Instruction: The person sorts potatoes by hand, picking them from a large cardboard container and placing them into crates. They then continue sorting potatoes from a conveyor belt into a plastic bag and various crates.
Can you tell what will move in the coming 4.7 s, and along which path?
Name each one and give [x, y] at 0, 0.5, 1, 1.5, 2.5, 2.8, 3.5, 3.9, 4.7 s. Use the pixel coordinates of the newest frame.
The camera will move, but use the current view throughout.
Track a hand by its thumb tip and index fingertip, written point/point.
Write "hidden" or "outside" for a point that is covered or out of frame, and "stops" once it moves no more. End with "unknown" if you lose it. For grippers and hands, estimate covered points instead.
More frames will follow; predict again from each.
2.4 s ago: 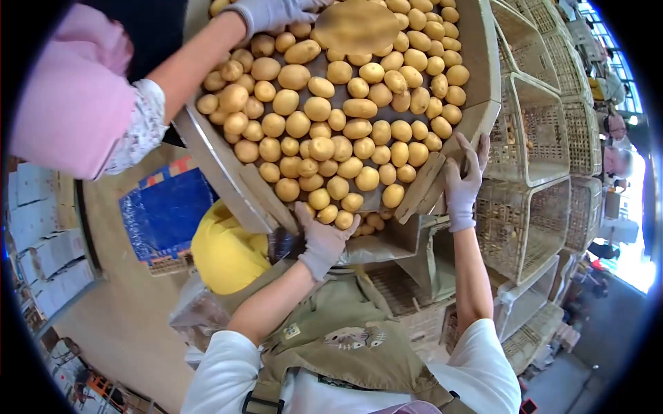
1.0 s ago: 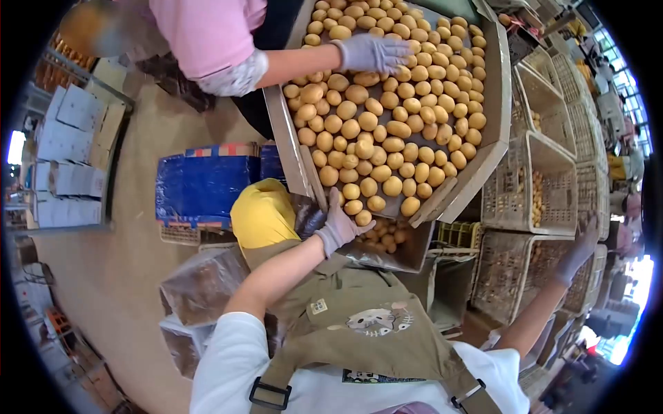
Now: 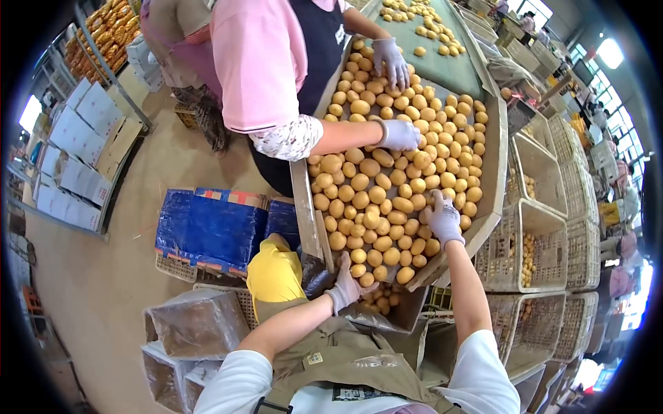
round yellow potato: [426, 215] [447, 246] [470, 298] [532, 252] hidden hidden hidden hidden hidden
right hand: [428, 208]/[433, 194] [447, 254]/[454, 232] [457, 300]/[475, 282] [519, 267]/[536, 254] [408, 296]/[411, 281] [381, 287]/[384, 266] [362, 246]/[361, 230] [447, 249]/[445, 234] [407, 284]/[408, 268]

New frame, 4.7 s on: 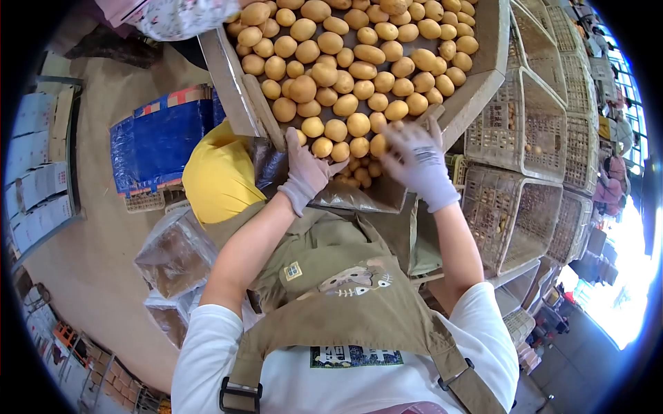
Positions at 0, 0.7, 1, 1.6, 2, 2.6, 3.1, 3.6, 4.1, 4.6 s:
small yellow potato: hidden [345, 60] [342, 64] [549, 127] hidden hidden hidden hidden hidden hidden
pair of yellow potatoes: hidden hidden hidden hidden [418, 88] [350, 66] [423, 62] [530, 143] hidden hidden
right hand: [388, 155]/[387, 132] [356, 146]/[359, 134] [345, 83]/[337, 62] [485, 124]/[497, 102] [413, 98]/[422, 78] [345, 79]/[345, 52] [455, 51]/[432, 24] [549, 140]/[553, 124] unknown

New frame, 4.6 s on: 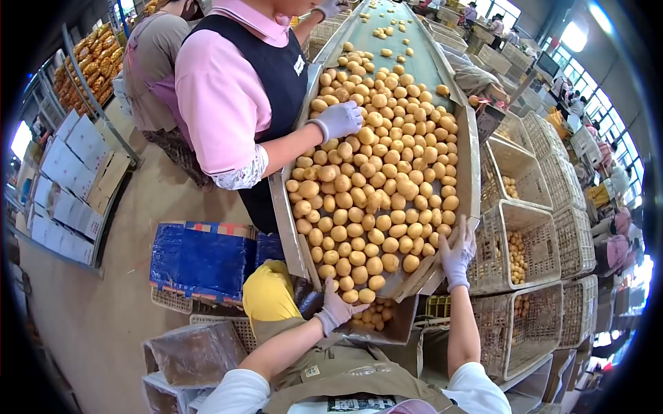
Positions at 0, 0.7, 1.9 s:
yellow potato: hidden [377, 308] [441, 288]
right hand: [443, 236]/[464, 216] [380, 318]/[377, 296] [433, 283]/[437, 277]

